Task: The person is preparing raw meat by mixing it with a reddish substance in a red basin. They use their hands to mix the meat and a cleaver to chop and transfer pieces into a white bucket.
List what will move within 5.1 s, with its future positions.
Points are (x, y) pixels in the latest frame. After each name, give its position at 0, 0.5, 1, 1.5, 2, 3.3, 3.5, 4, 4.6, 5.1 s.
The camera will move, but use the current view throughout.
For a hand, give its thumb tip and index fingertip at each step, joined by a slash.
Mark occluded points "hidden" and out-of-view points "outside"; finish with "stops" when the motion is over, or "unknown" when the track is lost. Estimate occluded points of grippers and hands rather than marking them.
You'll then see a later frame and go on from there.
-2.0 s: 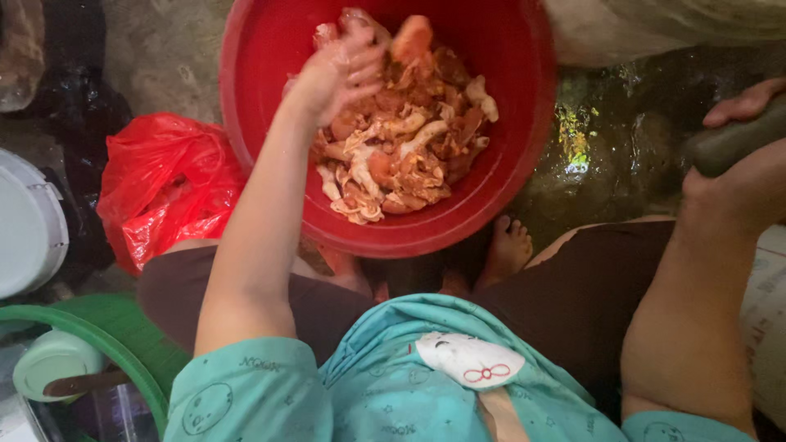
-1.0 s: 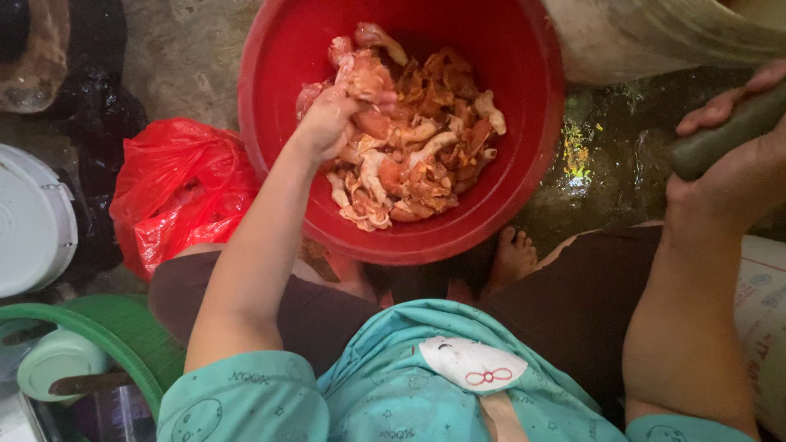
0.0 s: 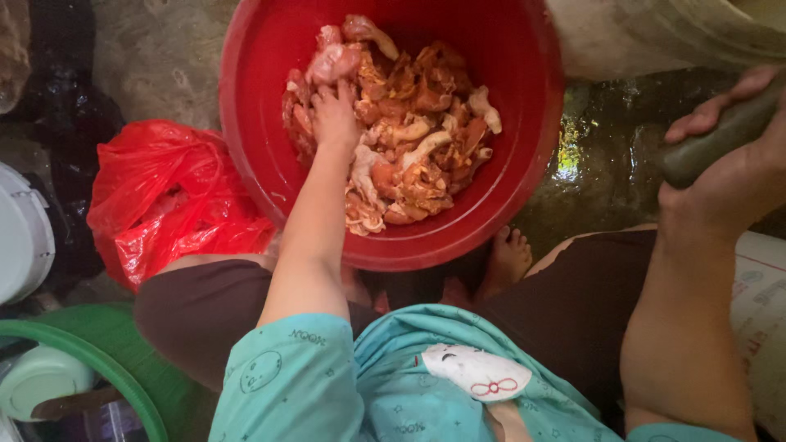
steel cleaver with grey-green handle: (725, 135) (728, 143) (723, 135) (718, 142) (721, 145) (728, 163) (724, 165) (720, 162) (720, 149) (741, 146)
pile of seasoned raw chicken pieces: (393, 129) (396, 135) (399, 135) (395, 136) (400, 132) (410, 139) (404, 128) (413, 139) (398, 133) (411, 133)
left hand: (341, 114)/(336, 76) (356, 103)/(354, 101) (354, 117)/(353, 109) (347, 169)/(363, 146) (402, 180)/(412, 171) (383, 96)/(394, 64) (390, 201)/(401, 181) (332, 73)/(354, 28) (409, 180)/(411, 170) (398, 144)/(407, 142)
right hand: (785, 106)/(733, 122) outside/(737, 121) (783, 108)/(736, 121) (776, 111)/(727, 124) (782, 109)/(734, 121) (785, 121)/(746, 131) (785, 122)/(744, 132) (777, 122)/(736, 134) (777, 121)/(734, 133) outside/(753, 127)

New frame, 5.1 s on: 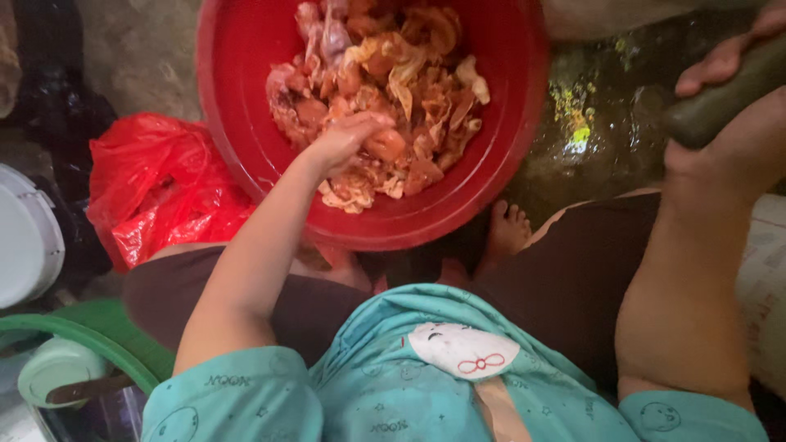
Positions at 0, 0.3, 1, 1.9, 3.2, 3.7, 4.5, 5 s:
steel cleaver with grey-green handle: (732, 96) (745, 78) outside (742, 82) (744, 85) (759, 70) (764, 95) (742, 87)
pile of seasoned raw chicken pieces: (378, 104) (396, 116) (396, 116) (372, 99) (373, 97) (384, 96) (377, 94) (374, 95)
orange-pink chicken slice: (384, 142) (406, 101) outside hidden hidden hidden hidden hidden
left hand: (382, 122)/(392, 121) (409, 100)/(421, 92) outside (384, 113)/(396, 110) (373, 173)/(365, 168) (373, 71)/(395, 59) (371, 172)/(375, 167) (372, 166)/(372, 155)
right hand: outside/(744, 74) outside/(766, 55) outside outside/(757, 60) outside/(766, 58) outside/(778, 43) outside/(784, 78) (785, 59)/(754, 78)

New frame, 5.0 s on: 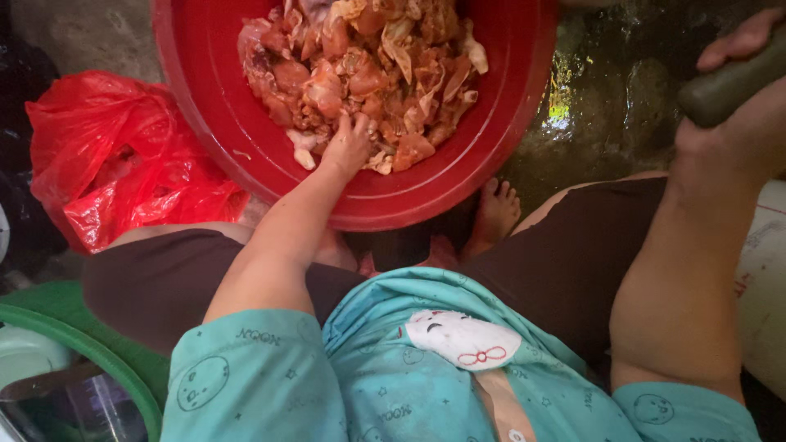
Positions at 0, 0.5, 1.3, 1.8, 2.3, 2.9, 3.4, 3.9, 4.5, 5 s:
steel cleaver with grey-green handle: (737, 83) (738, 88) (743, 74) (768, 70) (781, 69) (739, 87) (736, 75) (755, 66) outside outside
pile of seasoned raw chicken pieces: (362, 74) (370, 73) (365, 71) (395, 84) (395, 84) (370, 74) (366, 80) (434, 52) stops
orange-pink chicken piece with fat: hidden hidden hidden (388, 96) outside hidden hidden hidden hidden hidden
handful of seasoned chicken: hidden hidden hidden hidden hidden hidden (369, 162) (373, 140) outside outside
left hand: (358, 149)/(357, 137) (352, 148)/(360, 138) (371, 159)/(368, 161) (381, 100)/(395, 85) outside (353, 150)/(350, 132) (377, 174)/(384, 165) (378, 126)/(389, 112) outside outside
right hand: (782, 56)/(750, 74) outside/(758, 66) outside/(766, 50) outside outside (785, 56)/(752, 68) outside/(756, 51) outside/(780, 39) outside outside

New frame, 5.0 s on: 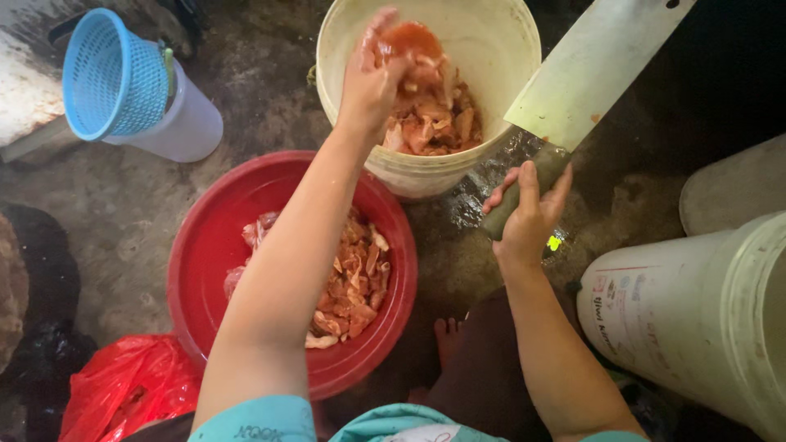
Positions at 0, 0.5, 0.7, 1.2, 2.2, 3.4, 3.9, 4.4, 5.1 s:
steel cleaver with grey-green handle: (582, 86) (632, 87) (625, 71) (568, 69) (707, 184) outside hidden hidden (481, 190)
red plastic basin: (292, 275) (292, 275) (292, 275) (292, 275) (295, 262) (296, 260) (302, 246) (308, 279) (308, 270)
cream-white plastic bucket: (427, 76) (437, 76) (433, 66) (430, 92) stops
grimy bucket with yellow-stained inside: (737, 190) (737, 190) (737, 190) (737, 190) (737, 190) outside hidden hidden (512, 176)
pile of seasoned raw chicken pieces: (338, 280) (338, 280) (338, 280) (338, 280) (338, 280) (338, 280) (338, 280) (338, 280) (299, 285)
pale purplish chicken piece: hidden hidden hidden hidden (302, 248) (302, 248) (302, 248) (302, 248) (268, 247)
left hand: (408, 55)/(386, 9) (517, 137)/(527, 97) (509, 115)/(521, 86) (352, 17)/outside (236, 254)/(173, 236) (239, 221)/(204, 203) (215, 258)/(179, 241) (244, 291)/(220, 275) (296, 243)/(290, 235)
right hand: (527, 164)/(545, 149) (571, 172)/(593, 152) (571, 167)/(584, 153) (519, 161)/(537, 141) (670, 228)/(723, 214) outside unknown

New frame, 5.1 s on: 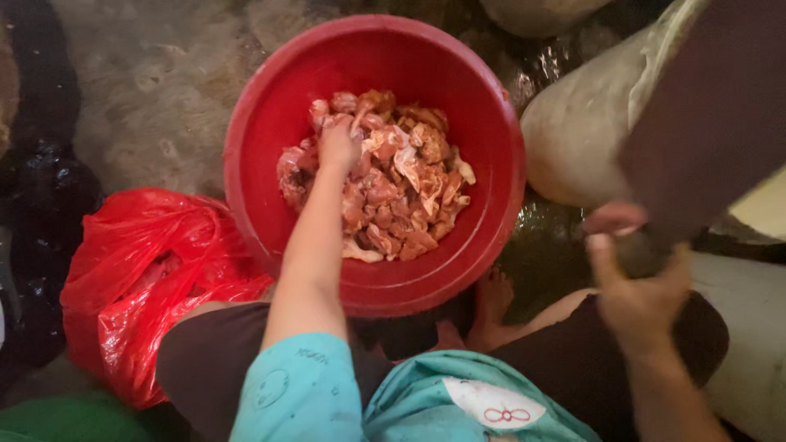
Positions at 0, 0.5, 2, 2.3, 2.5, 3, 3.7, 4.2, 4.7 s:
steel cleaver with grey-green handle: (706, 123) (473, 134) (525, 140) (535, 116) (533, 119) (497, 119) (476, 123) (528, 98) (500, 118)
pile of seasoned raw chicken pieces: (378, 176) (450, 215) (450, 215) (450, 215) (400, 174) (393, 167) (389, 178) (389, 178) (394, 170)
pale purplish chicken piece: (344, 123) (385, 138) (568, 53) (695, 67) hidden hidden hidden hidden hidden
seasoned chicken wing: hidden hidden hidden hidden hidden (393, 141) (426, 143) (456, 169) hidden
left hand: (357, 131)/(353, 120) (379, 138)/(383, 121) (536, 46)/(545, 26) (445, 38)/(437, 36) (404, 125)/(395, 107) (403, 165)/(399, 152) (424, 140)/(427, 129) (435, 171)/(438, 160) (387, 172)/(383, 163)
right hand: (598, 237)/(626, 224) (495, 251)/(507, 211) (527, 186)/(528, 164) (534, 192)/(538, 170) (528, 193)/(535, 171) (503, 200)/(509, 174) (489, 218)/(499, 185) (519, 184)/(538, 147) (507, 202)/(517, 171)

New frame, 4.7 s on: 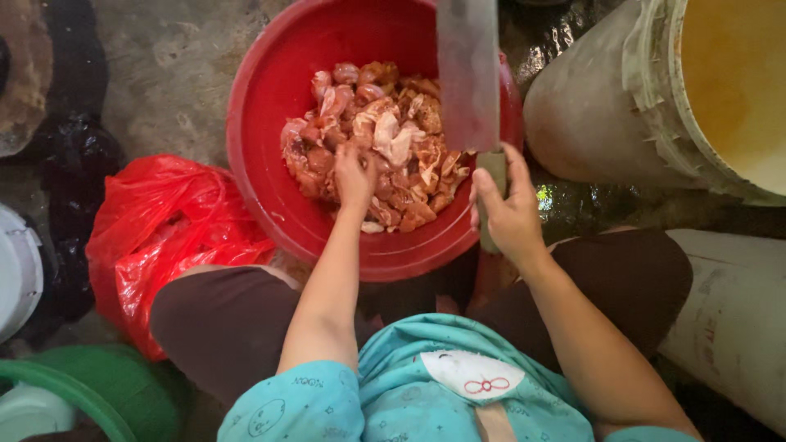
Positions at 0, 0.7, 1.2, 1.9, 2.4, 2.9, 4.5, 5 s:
steel cleaver with grey-green handle: (469, 88) (451, 98) (431, 117) (435, 106) (499, 59) (499, 72) (475, 92) (473, 96)
pale chicken wing: (388, 133) (393, 139) (386, 116) (392, 102) (438, 130) hidden hidden hidden
left hand: (374, 153)/(369, 143) (404, 164)/(392, 148) (378, 125)/(380, 116) (389, 111)/(390, 92) (418, 125)/(426, 104) outside (385, 150)/(391, 147) (371, 152)/(363, 133)
right hand: (477, 174)/(489, 143) (463, 182)/(474, 156) (450, 196)/(457, 170) (455, 195)/(464, 165) (492, 140)/(511, 111) (497, 145)/(506, 124) (481, 153)/(488, 132) (478, 152)/(484, 133)

